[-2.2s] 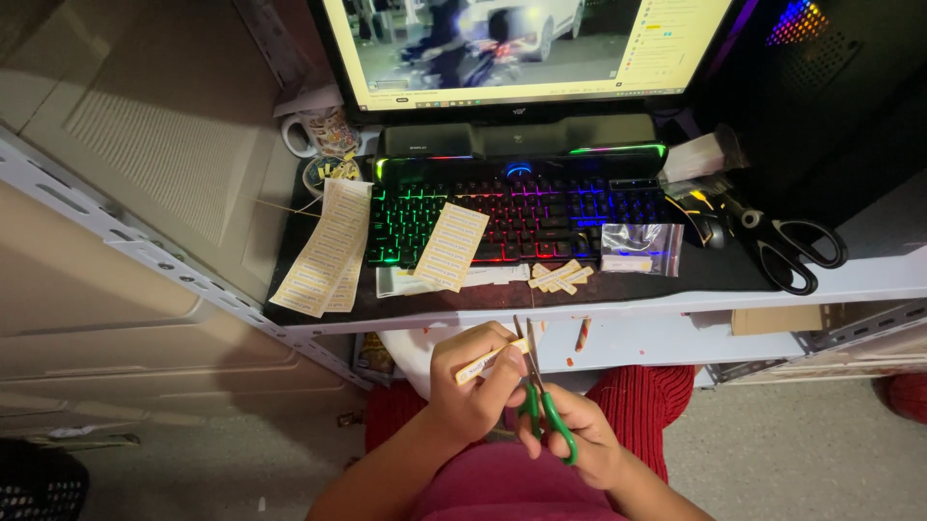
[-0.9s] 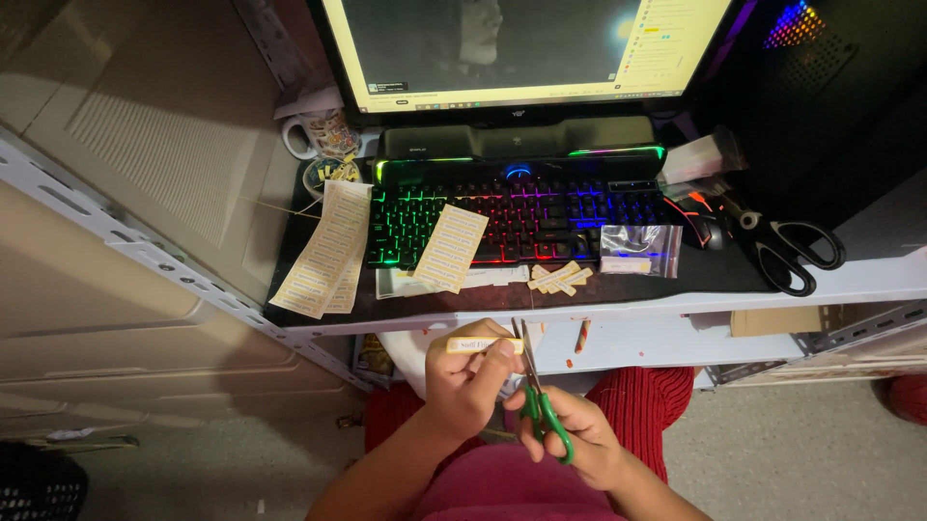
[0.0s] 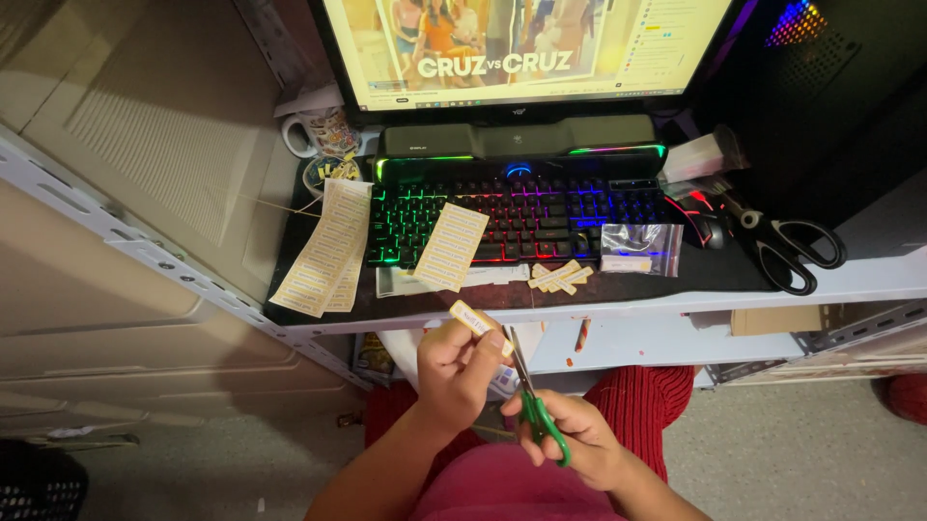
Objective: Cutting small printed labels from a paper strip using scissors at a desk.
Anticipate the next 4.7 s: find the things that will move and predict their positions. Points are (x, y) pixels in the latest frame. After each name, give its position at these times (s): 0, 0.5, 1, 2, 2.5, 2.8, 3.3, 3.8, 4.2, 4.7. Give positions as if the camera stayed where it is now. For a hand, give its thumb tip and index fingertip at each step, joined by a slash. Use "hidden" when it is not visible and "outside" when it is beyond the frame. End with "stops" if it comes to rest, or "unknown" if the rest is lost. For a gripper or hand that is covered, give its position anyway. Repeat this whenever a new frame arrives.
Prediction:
green-handled scissors: (533, 401) (582, 375) (601, 346) (551, 358) (524, 385) (532, 388) (540, 385) (539, 385) (540, 389) (541, 392)
short sheet of yellow printed labels: (450, 246) (450, 246) (450, 246) (468, 236) (515, 285) (532, 293) (539, 288) (538, 289) (534, 294) (537, 304)
small printed label strip: (481, 327) (489, 333) (544, 351) hidden hidden hidden hidden hidden hidden hidden
left hand: (496, 335)/(503, 346) (507, 346)/(512, 352) (554, 357)/(558, 368) (436, 276)/(441, 265) (470, 310)/(473, 281) (488, 327)/(487, 282) (496, 327)/(496, 284) (494, 328)/(496, 286) (493, 334)/(496, 289) (497, 340)/(499, 295)
right hand: (546, 445)/(507, 412) (548, 414)/(554, 351) (574, 363)/(604, 319) (550, 391)/(531, 358) (543, 433)/(496, 385) (549, 438)/(503, 386) (552, 428)/(512, 381) (550, 429)/(513, 383) stops

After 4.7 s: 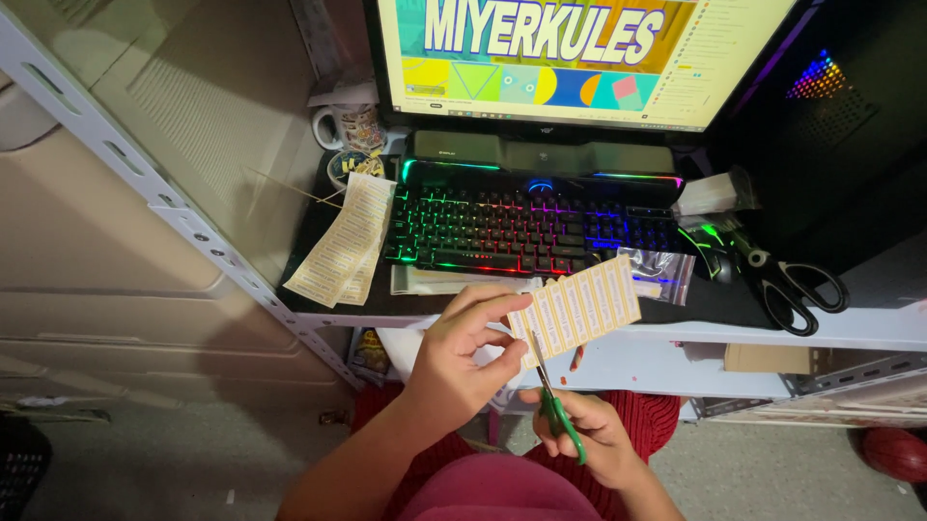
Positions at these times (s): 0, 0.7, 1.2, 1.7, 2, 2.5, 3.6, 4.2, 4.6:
green-handled scissors: (552, 401) (548, 399) (545, 407) (546, 411) (545, 407) (529, 391) (548, 370) (553, 335) (544, 379)
short sheet of yellow printed labels: (575, 310) (572, 319) (557, 324) (566, 336) (562, 335) (553, 330) (432, 234) stops
left hand: (520, 344)/(528, 300) (521, 353)/(530, 310) (512, 341)/(537, 321) (512, 358)/(541, 336) (510, 356)/(539, 337) (495, 351)/(519, 329) (486, 315)/(483, 304) (538, 376)/(534, 370) (511, 337)/(503, 342)
right hand: (558, 440)/(524, 395) (555, 441)/(523, 395) (543, 441)/(522, 402) (552, 448)/(521, 408) (543, 440)/(521, 404) (535, 416)/(512, 391) (535, 399)/(529, 364) (532, 363)/(554, 317) (548, 421)/(517, 380)

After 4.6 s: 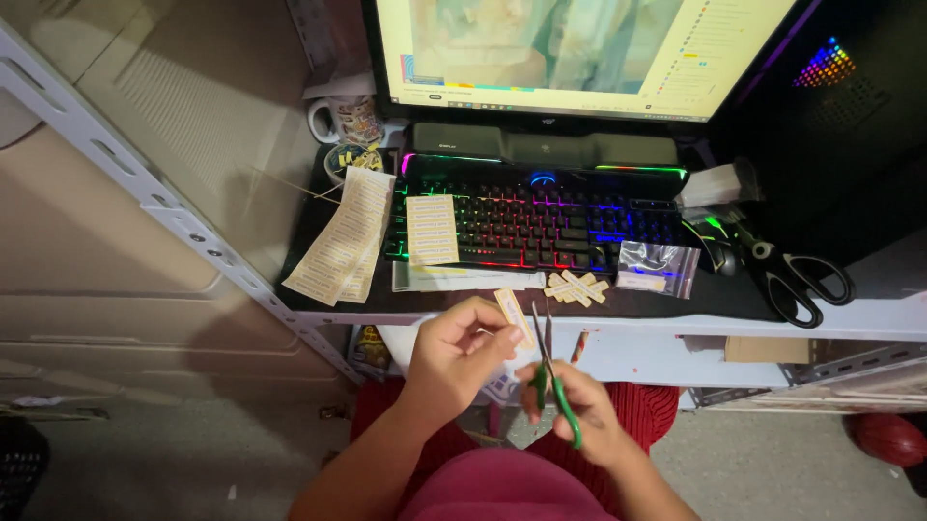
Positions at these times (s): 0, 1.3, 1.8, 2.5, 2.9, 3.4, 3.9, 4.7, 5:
green-handled scissors: (550, 376) (552, 395) (549, 391) stops
left hand: (517, 335)/(509, 340) (524, 334)/(531, 309) stops
right hand: (556, 420)/(523, 378) (562, 440)/(518, 390) (556, 434)/(519, 387) stops

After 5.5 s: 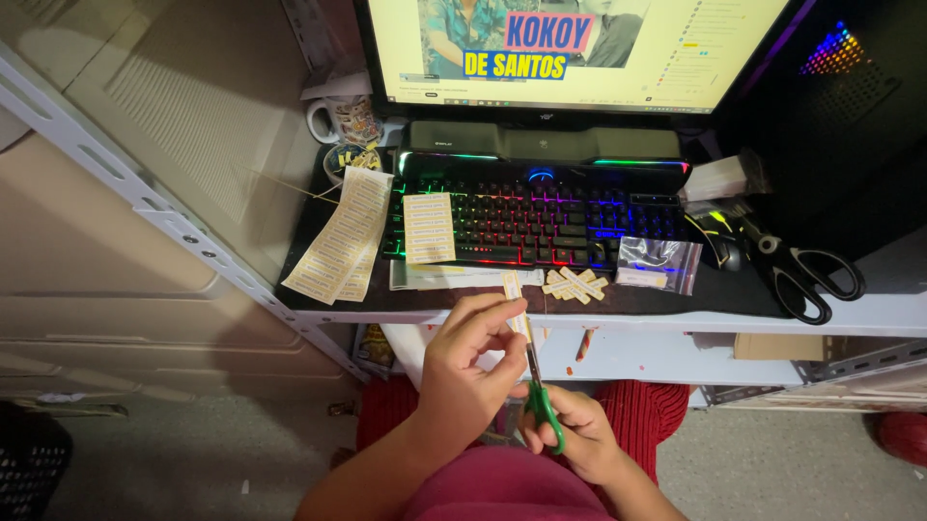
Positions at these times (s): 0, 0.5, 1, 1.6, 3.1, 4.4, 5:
small printed label strip: (516, 307) (518, 309) (521, 319) (520, 321) (529, 332) (535, 335) (535, 336)
left hand: (517, 336)/(524, 305) (517, 340)/(526, 308) (516, 336)/(525, 311) (517, 337)/(520, 303) (524, 349)/(528, 313) stops
right hand: (541, 430)/(511, 391) (540, 428)/(511, 391) (539, 431)/(513, 390) (538, 429)/(513, 391) (539, 425)/(514, 400) (542, 423)/(521, 409) (542, 421)/(520, 407)

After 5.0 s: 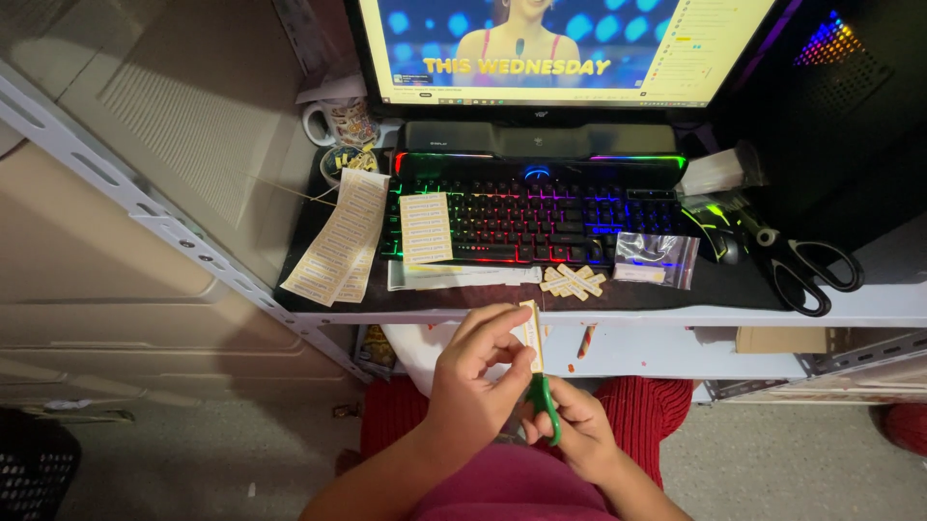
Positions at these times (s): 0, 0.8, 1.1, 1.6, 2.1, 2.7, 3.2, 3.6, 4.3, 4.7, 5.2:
green-handled scissors: (542, 382) (540, 380) (552, 368) (541, 370) (550, 332) (534, 338) (525, 372) (526, 379) (526, 386) stops
small printed label strip: (532, 334) (526, 338) (512, 333) (502, 319) (509, 327) (510, 368) (491, 305) (488, 304) (498, 300) stops
left hand: (524, 351)/(529, 312) (519, 354)/(525, 317) (506, 346)/(514, 310) (501, 338)/(502, 306) (512, 347)/(510, 327) (506, 365)/(500, 370) (491, 307)/(481, 298) (476, 322)/(492, 295) (502, 337)/(506, 314) stops
right hand: (541, 419)/(519, 405) (540, 412)/(520, 404) (553, 405)/(521, 371) (541, 406)/(513, 371) (524, 364)/(558, 311) (533, 363)/(539, 321) (524, 420)/(494, 376) (535, 427)/(493, 390) (531, 434)/(499, 386) stops

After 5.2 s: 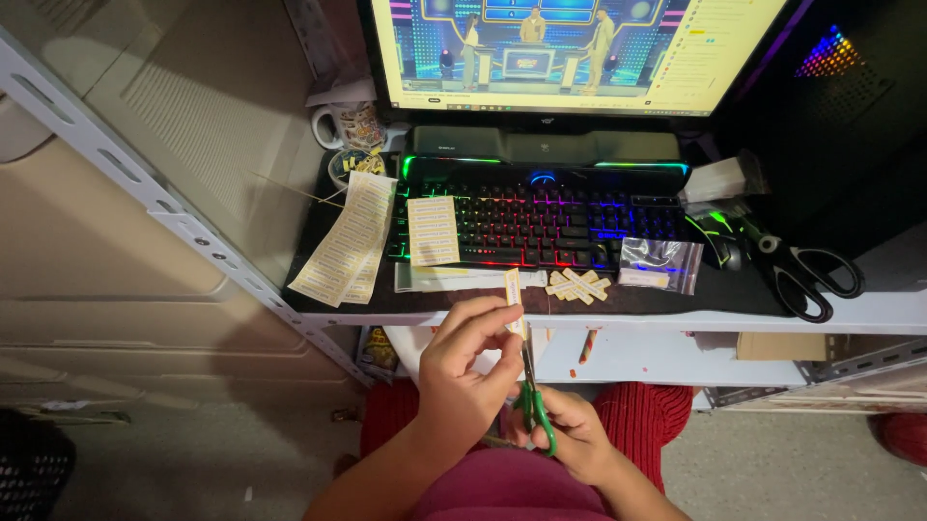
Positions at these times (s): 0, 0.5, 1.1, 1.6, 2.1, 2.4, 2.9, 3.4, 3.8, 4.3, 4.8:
small printed label strip: (514, 304) (512, 305) (513, 304) (513, 306) (513, 306) (518, 312) (515, 313) (521, 321) stops

